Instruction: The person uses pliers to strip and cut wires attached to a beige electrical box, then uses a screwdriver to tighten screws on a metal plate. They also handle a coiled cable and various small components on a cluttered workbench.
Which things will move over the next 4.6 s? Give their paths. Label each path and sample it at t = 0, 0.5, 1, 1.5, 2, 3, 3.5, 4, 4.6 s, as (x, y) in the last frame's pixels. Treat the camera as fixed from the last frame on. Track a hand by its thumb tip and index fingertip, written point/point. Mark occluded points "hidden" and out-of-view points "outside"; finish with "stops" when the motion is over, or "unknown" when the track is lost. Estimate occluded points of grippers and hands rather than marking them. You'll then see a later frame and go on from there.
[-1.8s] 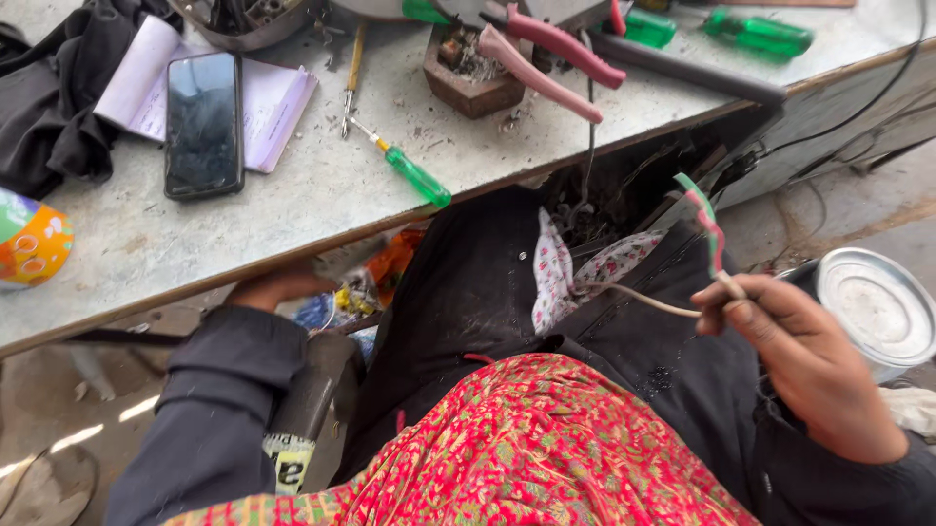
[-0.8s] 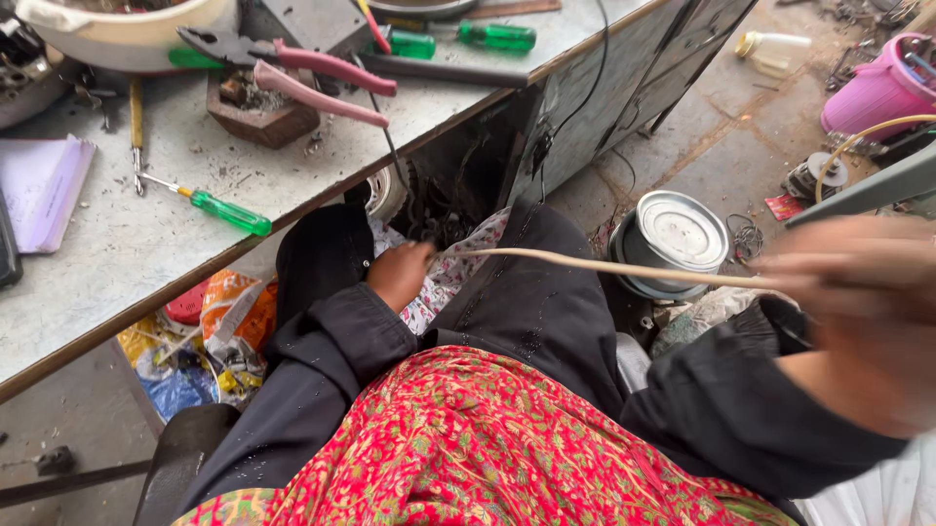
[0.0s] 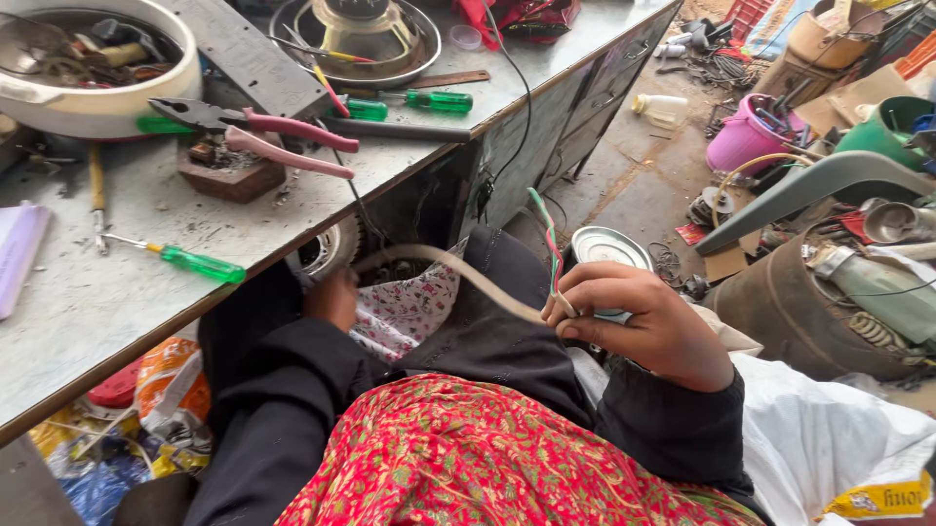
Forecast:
beige electrical cable: (480, 279) (481, 69) (497, 98) (716, 250) (546, 223) (544, 272) (539, 289) (513, 290) (391, 290)
beige three-pin plug: hidden hidden hidden (700, 318) (536, 306) (496, 317) (446, 342) (439, 353) (387, 364)
left hand: (353, 271)/(353, 281) (453, 202)/(459, 197) (508, 149)/(516, 109) (513, 277)/(521, 213) (540, 330)/(545, 299) (511, 343)/(492, 300) (468, 358)/(469, 337) (448, 363)/(461, 351) (410, 385)/(371, 289)
right hand: (567, 338)/(560, 325) (562, 273)/(550, 249) (482, 272)/(454, 251) outside/(920, 202) (742, 206)/(713, 209) (517, 304)/(507, 302) (558, 290)/(547, 272) (534, 287)/(524, 277) (427, 350)/(408, 334)

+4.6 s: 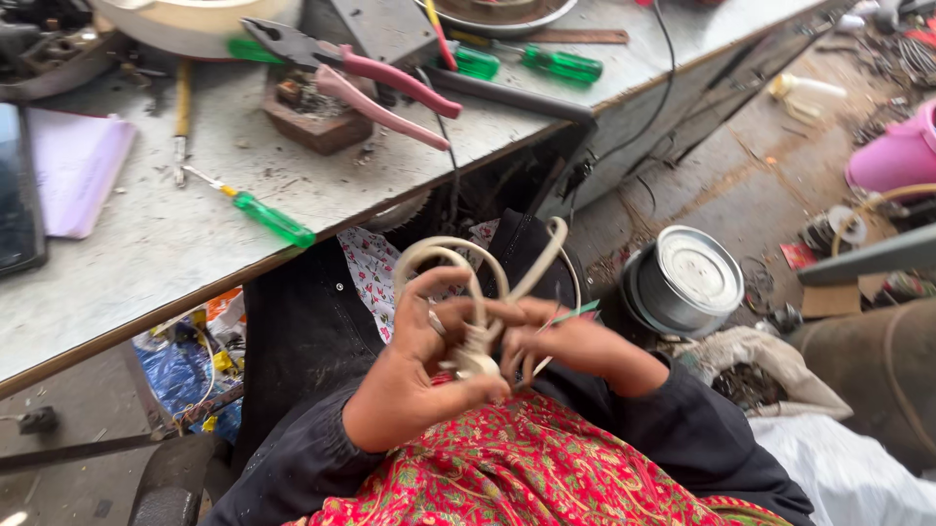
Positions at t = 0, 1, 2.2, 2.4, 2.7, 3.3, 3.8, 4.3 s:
beige electrical cable: (483, 273) (359, 277) (324, 254) (321, 258) (342, 266) (357, 273) (362, 271) (403, 274)
beige three-pin plug: (472, 361) (356, 357) (297, 339) (299, 345) (329, 349) (345, 361) (355, 360) (380, 365)
pink-handled pliers: (355, 80) (345, 72) (471, 348) (465, 347) (458, 349) (446, 369) (454, 354) (445, 352)
left hand: (495, 391)/(468, 273) (383, 374)/(364, 300) (336, 357)/(295, 309) (339, 362)/(301, 312) (356, 375)/(336, 321) (371, 383)/(353, 334) (369, 381)/(365, 335) (377, 393)/(394, 346)
right hand: (505, 343)/(483, 316) (351, 83)/(370, 64) (466, 412)/(445, 362) (472, 408)/(442, 361) (465, 398)/(429, 363) (474, 379)/(409, 389) (451, 401)/(425, 380) (427, 388)/(430, 387)

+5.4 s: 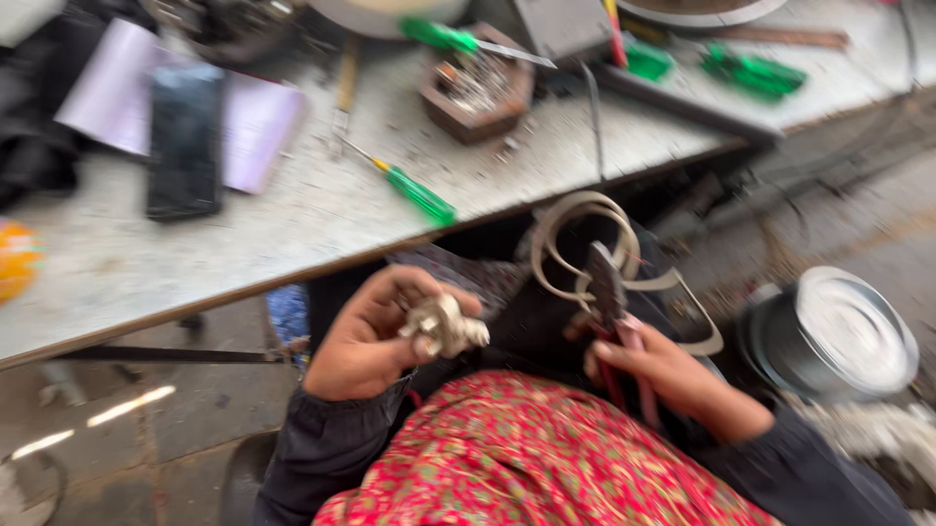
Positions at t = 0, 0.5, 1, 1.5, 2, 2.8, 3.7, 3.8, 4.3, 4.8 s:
beige electrical cable: (600, 256) (592, 277) (665, 315) (733, 343) outside hidden hidden hidden hidden hidden
beige three-pin plug: (442, 326) (210, 24) hidden hidden hidden hidden hidden hidden hidden hidden
pink-handled pliers: (620, 333) (617, 349) (659, 387) (723, 384) outside hidden (815, 48) (844, 25) (846, 6) (846, 6)
long dark grey power strip: (560, 26) (560, 26) (560, 26) (560, 26) (560, 26) (560, 26) (560, 26) (560, 26) (560, 26) outside
left hand: (429, 344)/(434, 293) (230, 20)/outside (625, 363)/(651, 263) (653, 348)/(664, 338) (799, 487)/(874, 474) unknown
right hand: (600, 348)/(577, 335) (594, 359)/(574, 341) (651, 428)/(618, 381) (682, 390)/(688, 347) (826, 486)/(909, 473) outside (762, 78)/(815, 24) (783, 52)/(840, 9) outside outside

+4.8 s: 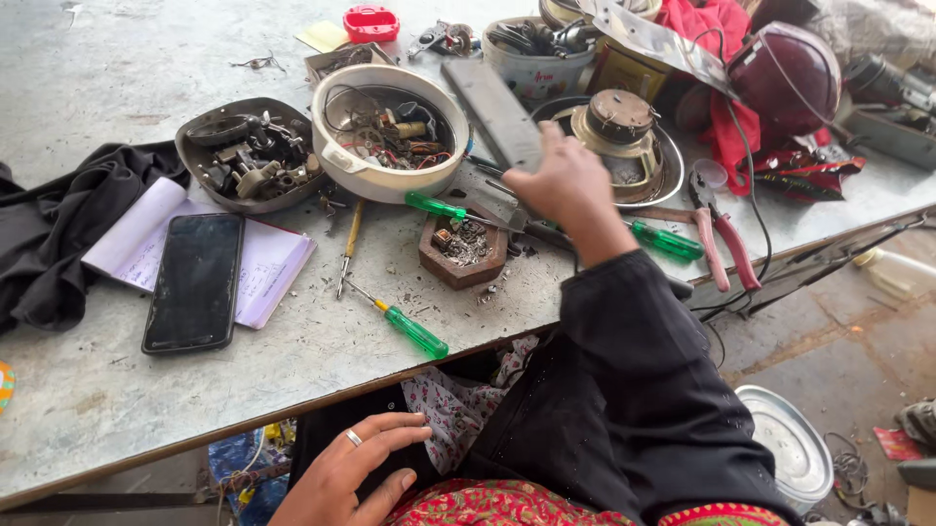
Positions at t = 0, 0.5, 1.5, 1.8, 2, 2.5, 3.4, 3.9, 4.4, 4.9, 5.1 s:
long dark grey power strip: (500, 120) (309, 225) outside outside outside outside outside outside outside outside outside
green screwdriver with yellow collar: (402, 323) (402, 323) (402, 323) (402, 323) (363, 334) outside outside outside (394, 433) outside outside
left hand: (413, 474)/(424, 432) (317, 459)/(339, 335) outside/(87, 425) outside/(20, 458) outside/(7, 482) outside outside outside outside outside outside
right hand: (511, 175)/(554, 118) (457, 395)/(461, 266) (381, 499)/(379, 421) (381, 377)/(379, 336) (357, 356)/(363, 325) outside outside outside (398, 466)/(359, 441) outside outside

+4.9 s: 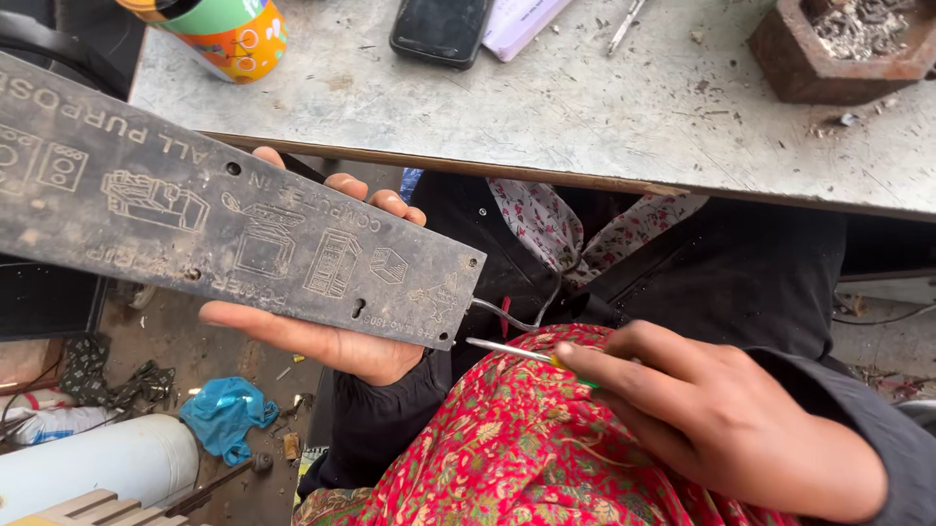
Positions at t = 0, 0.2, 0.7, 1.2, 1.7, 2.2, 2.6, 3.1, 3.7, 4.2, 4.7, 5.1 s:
long dark grey power strip: (161, 205) (168, 209) (251, 198) (317, 125) (287, 59) (244, 117) (232, 136) (243, 147) (217, 186) (203, 141) (187, 164) (192, 206)
green screwdriver with yellow collar: (567, 365) (549, 357) (546, 358) (564, 370) (562, 350) (566, 343) (558, 345) (537, 343) (549, 349) (543, 365) (515, 363) (525, 379)
left hand: (203, 322)/(272, 172) (207, 334)/(282, 173) (340, 359)/(368, 175) (335, 294)/(389, 164) (385, 304)/(431, 170) (328, 292)/(381, 160) (307, 292)/(386, 161) (307, 308)/(380, 166) (256, 314)/(354, 173) (274, 292)/(367, 165) (260, 307)/(366, 172) (244, 338)/(346, 187)
right hand: (625, 415)/(573, 349) (603, 415)/(551, 355) (587, 414)/(537, 351) (586, 429)/(534, 357) (577, 375)/(549, 343) (576, 348)/(561, 329) (605, 377)/(577, 313) (626, 373)/(572, 308) (610, 364)/(602, 326) (603, 356)/(603, 317) (603, 373)/(578, 338) (606, 402)/(562, 344)

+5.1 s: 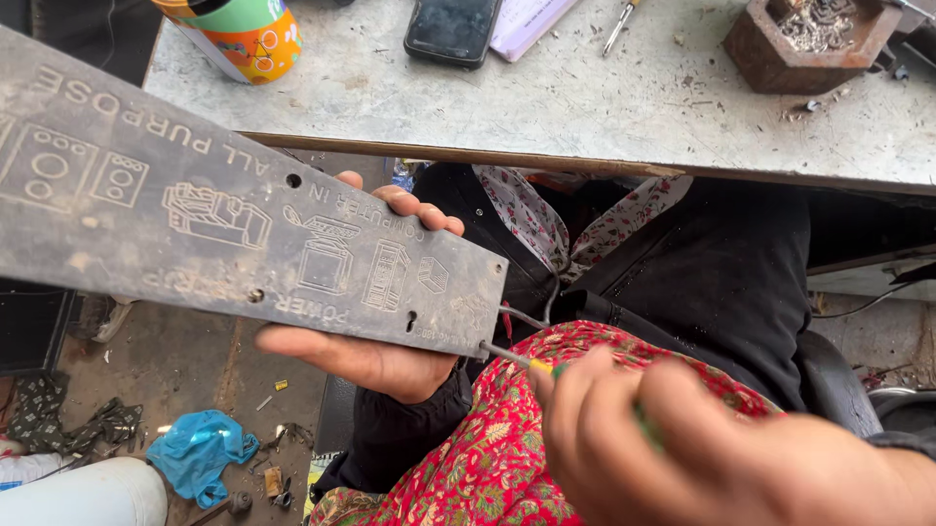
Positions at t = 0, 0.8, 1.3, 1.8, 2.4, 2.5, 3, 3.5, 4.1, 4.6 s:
long dark grey power strip: (205, 212) (172, 238) (141, 269) (267, 20) outside outside outside outside (291, 65) (242, 223)
green screwdriver with yellow collar: (556, 374) (541, 363) (520, 358) (809, 214) outside outside (892, 194) (690, 265) (692, 252) (628, 268)
left hand: (255, 346)/(356, 195) (219, 364)/(326, 214) (201, 382)/(293, 231) (363, 151)/(380, 28) outside outside outside (352, 71)/outside (276, 220)/(424, 38) (265, 338)/(354, 138)
right hand: (620, 403)/(578, 346) (633, 424)/(572, 331) (620, 417)/(549, 338) (815, 245)/(800, 212) outside outside (872, 220)/(901, 163) (718, 280)/(678, 238) (710, 285)/(687, 229) (638, 296)/(627, 240)

